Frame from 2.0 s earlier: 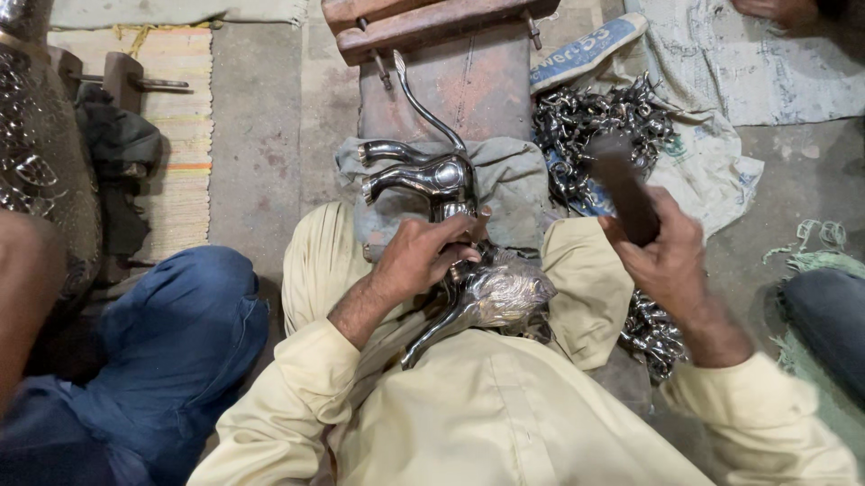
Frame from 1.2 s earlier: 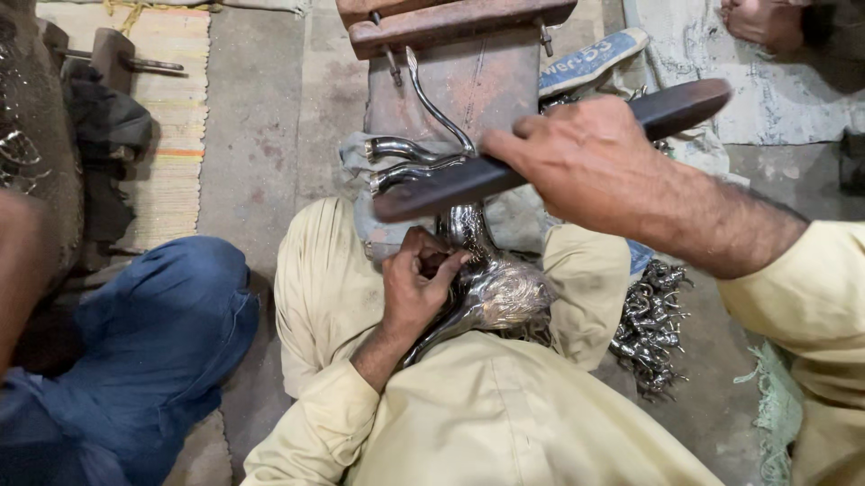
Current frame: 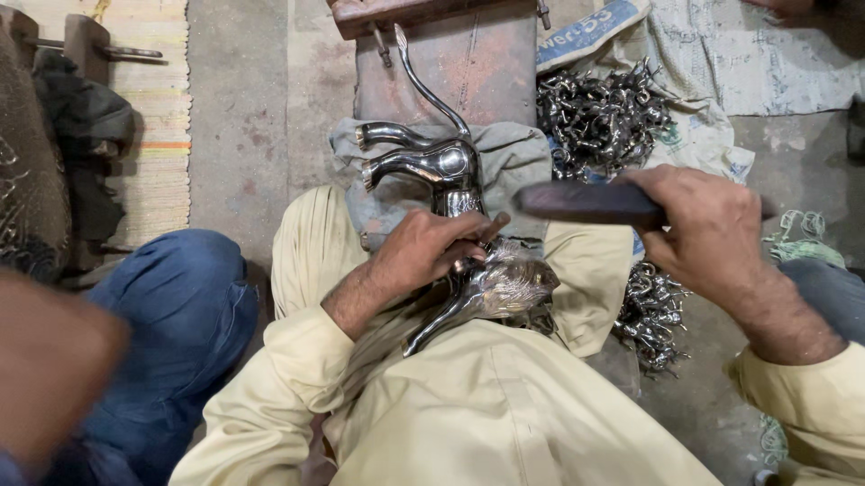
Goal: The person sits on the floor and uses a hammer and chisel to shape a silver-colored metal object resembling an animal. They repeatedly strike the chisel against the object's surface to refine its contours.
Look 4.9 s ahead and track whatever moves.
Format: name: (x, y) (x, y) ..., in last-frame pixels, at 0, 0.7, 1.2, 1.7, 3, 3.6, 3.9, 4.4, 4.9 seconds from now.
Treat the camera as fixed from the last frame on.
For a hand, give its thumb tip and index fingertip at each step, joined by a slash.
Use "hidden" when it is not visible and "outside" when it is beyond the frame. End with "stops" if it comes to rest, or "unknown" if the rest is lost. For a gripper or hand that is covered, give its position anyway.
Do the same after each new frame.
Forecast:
dark wooden striking stick: (646, 205) (619, 191) (643, 218) (665, 267) (633, 187) (651, 213) (752, 220) (632, 195) (598, 141)
small metal chisel: (489, 231) (442, 223) (492, 230) (521, 259) (457, 223) (501, 247) (512, 245) (472, 241) (446, 231)
left hand: (483, 255)/(486, 223) (455, 228)/(444, 208) (483, 254)/(487, 224) (492, 270)/(521, 252) (468, 245)/(456, 225) (484, 266)/(498, 243) (491, 268)/(508, 245) (470, 256)/(474, 234) (461, 253)/(454, 236)
right hand: (642, 216)/(625, 175) (600, 219)/(589, 168) (632, 237)/(632, 190) (652, 278)/(666, 239) (609, 204)/(589, 166) (655, 236)/(644, 197) (677, 238)/(708, 224) (622, 201)/(603, 163) (576, 155)/(548, 128)

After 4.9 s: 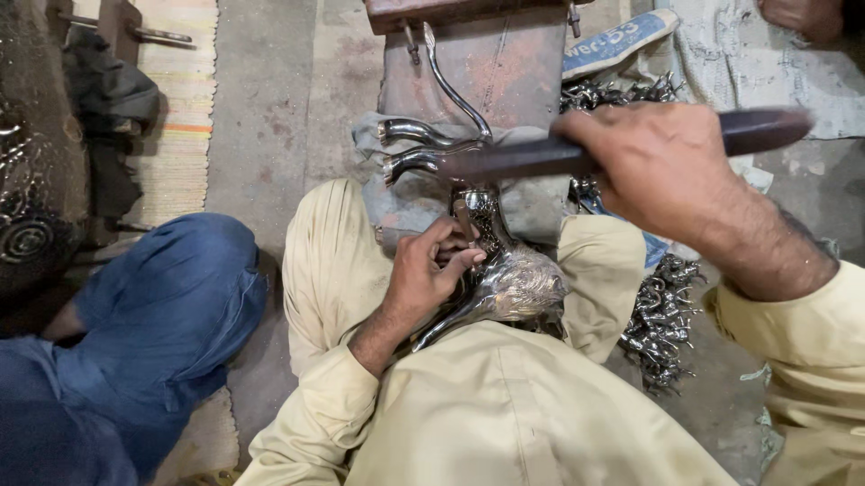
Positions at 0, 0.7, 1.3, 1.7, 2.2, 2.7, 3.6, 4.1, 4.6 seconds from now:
dark wooden striking stick: (629, 149) (656, 202) (679, 236) (652, 211) (665, 234) (599, 149) (511, 120) (616, 154) (636, 155)
small metal chisel: (465, 227) (487, 236) (513, 247) (482, 206) (512, 241) (452, 226) (394, 227) (489, 217) (473, 216)
left hand: (479, 250)/(472, 233) (484, 254)/(490, 225) (497, 269)/(510, 242) (486, 236)/(480, 209) (492, 257)/(508, 235) (473, 236)/(468, 215) (457, 231)/(438, 228) (483, 243)/(491, 212) (469, 234)/(469, 211)
right hand: (605, 161)/(579, 132) (650, 219)/(628, 171) (673, 249)/(658, 209) (633, 261)/(645, 234) (658, 237)/(649, 198) (601, 167)/(579, 137) (530, 125)/(494, 102) (613, 173)/(596, 132) (628, 169)/(612, 131)

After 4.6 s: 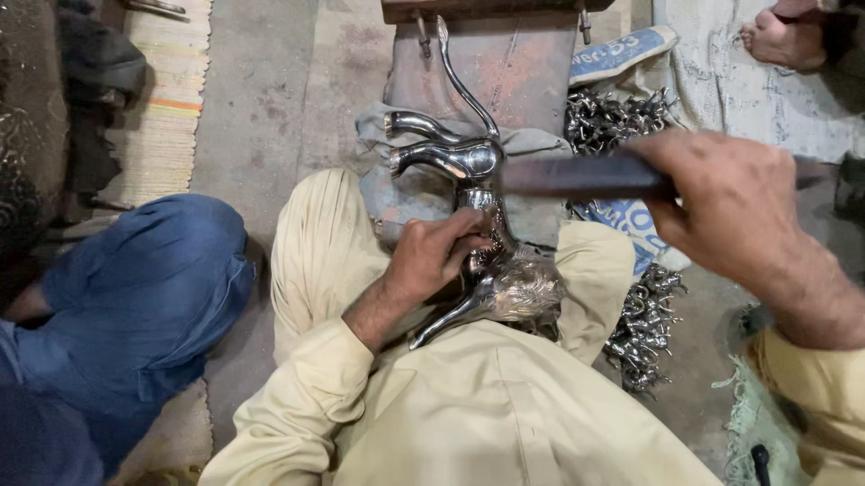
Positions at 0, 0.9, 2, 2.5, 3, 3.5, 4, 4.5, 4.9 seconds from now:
dark wooden striking stick: (655, 175) (603, 125) (636, 161) (578, 126) (625, 118) (666, 155) (637, 123) (556, 116) (654, 128)
small metal chisel: (484, 221) (399, 229) (483, 212) (422, 224) (422, 220) (499, 212) (452, 207) (404, 229) (409, 194)
left hand: (478, 240)/(481, 216) (468, 238)/(455, 232) (480, 232)/(481, 204) (461, 227)/(445, 218) (448, 214)/(432, 210) (493, 237)/(503, 200) (469, 222)/(456, 200) (459, 224)/(441, 216) (441, 206)/(427, 189)
right hand: (647, 189)/(634, 150) (570, 135)/(535, 114) (648, 180)/(628, 140) (578, 133)/(553, 117) (592, 145)/(562, 118) (654, 188)/(650, 149) (614, 144)/(583, 113) (547, 114)/(513, 92) (621, 155)/(592, 115)

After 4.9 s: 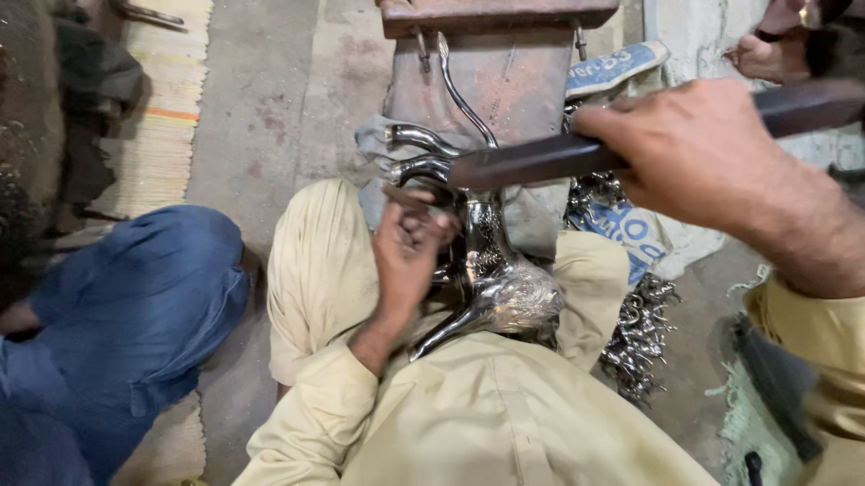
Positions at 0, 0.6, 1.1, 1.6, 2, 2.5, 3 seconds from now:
dark wooden striking stick: (655, 138) (666, 180) (632, 134) (556, 98) (575, 88) (617, 94) (656, 126)
small metal chisel: (412, 203) (511, 214) (472, 212) (435, 225) (445, 221) (447, 212) (437, 201)
left hand: (444, 214)/(431, 197) (500, 241)/(506, 210) (485, 229)/(468, 207) (470, 223)/(446, 216) (477, 225)/(453, 217) (472, 223)/(456, 207) (462, 218)/(451, 199)
right hand: (623, 163)/(595, 125) (652, 209)/(664, 169) (618, 153)/(603, 111) (574, 125)/(553, 85) (583, 115)/(562, 74) (602, 121)/(585, 76) (615, 156)/(587, 132)

